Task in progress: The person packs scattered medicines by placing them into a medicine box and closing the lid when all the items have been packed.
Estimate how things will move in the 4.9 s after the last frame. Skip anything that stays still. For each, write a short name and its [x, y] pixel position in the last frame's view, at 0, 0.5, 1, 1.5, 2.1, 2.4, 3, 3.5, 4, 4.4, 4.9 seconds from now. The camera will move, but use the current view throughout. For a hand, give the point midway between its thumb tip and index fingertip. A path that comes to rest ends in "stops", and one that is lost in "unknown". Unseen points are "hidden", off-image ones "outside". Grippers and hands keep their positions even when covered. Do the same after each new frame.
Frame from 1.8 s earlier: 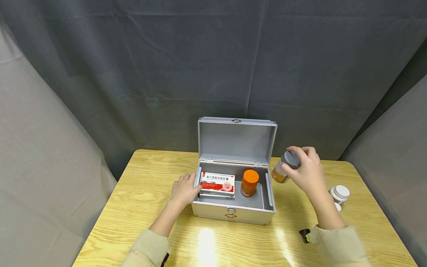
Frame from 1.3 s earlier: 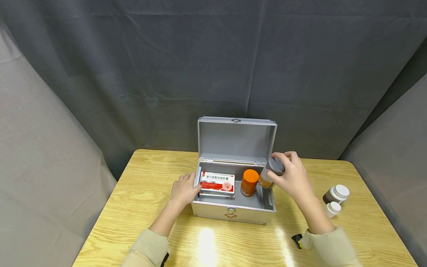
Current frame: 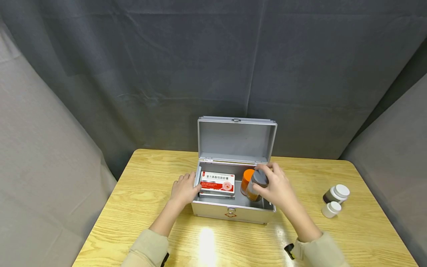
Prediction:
grey-capped bottle with orange label: [257, 185] [253, 190] [251, 192] [250, 194] stops
right hand: [260, 175] [256, 181] [254, 185] [253, 188] [252, 191] [252, 191] [251, 191] [253, 186] [268, 173] [293, 168] [323, 169]

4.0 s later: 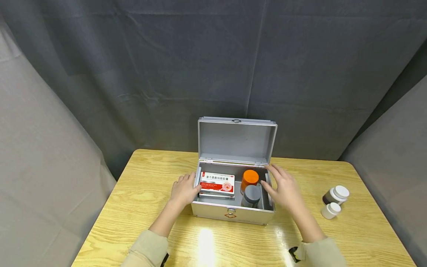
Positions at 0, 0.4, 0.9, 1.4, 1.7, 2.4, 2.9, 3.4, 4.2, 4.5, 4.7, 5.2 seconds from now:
dark bottle with white cap: [336, 196] [336, 196] [336, 196] [336, 196] [336, 196] [334, 195] [334, 195] [334, 194] [329, 186] [321, 179] [315, 175] hidden
right hand: [268, 173] [293, 168] [323, 170] [339, 178] [343, 183] [342, 187] [342, 188] [342, 188] [336, 178] [328, 171] [322, 167] unknown

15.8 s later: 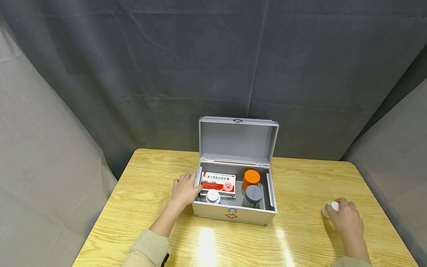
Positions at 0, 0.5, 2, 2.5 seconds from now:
small white pill bottle: [330, 209] [325, 197] [282, 173] hidden
right hand: [335, 201] [328, 191] [285, 170] unknown

